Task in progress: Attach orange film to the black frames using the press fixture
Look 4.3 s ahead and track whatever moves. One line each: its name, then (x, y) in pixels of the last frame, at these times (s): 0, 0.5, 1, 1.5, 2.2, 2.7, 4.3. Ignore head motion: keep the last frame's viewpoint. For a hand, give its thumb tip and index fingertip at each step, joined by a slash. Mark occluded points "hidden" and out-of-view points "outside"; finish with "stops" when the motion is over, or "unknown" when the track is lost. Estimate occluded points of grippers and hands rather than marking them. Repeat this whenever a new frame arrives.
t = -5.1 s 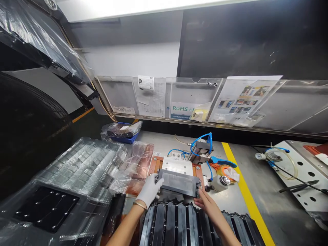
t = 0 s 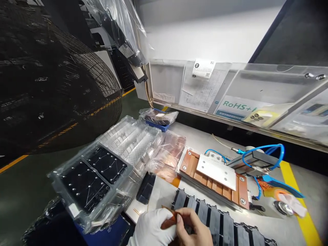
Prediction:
orange film strip: hidden hidden (192, 210) (223, 210) (217, 232) (215, 236) (221, 169)
orange film backing sheet: (170, 223) (175, 229) (175, 231) (153, 216) (159, 196) stops
left hand: (177, 221)/(173, 225) (178, 229)/(179, 222) (174, 224)/(168, 231) (143, 197)/(138, 204) (204, 218)/(207, 215) (193, 233)/(198, 242) (200, 162)/(197, 162)

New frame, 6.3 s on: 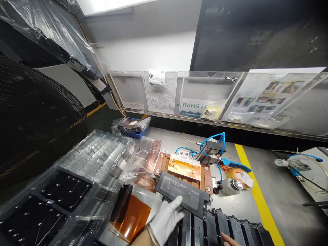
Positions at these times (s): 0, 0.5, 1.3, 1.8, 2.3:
black rectangular frame: (182, 193) (185, 173) (186, 167) (185, 167) (184, 198)
left hand: (180, 197)/(180, 193) (186, 183)/(180, 181) (197, 182)/(196, 167) (170, 164)/(168, 165) (159, 189)/(158, 183)

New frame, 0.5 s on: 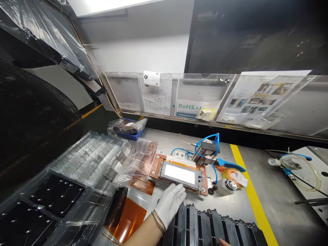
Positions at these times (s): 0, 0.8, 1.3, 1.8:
black rectangular frame: (180, 175) (181, 168) (181, 169) (179, 200)
left hand: (181, 185)/(175, 183) (191, 183)/(191, 168) (166, 166)/(164, 166) (154, 191)/(154, 186)

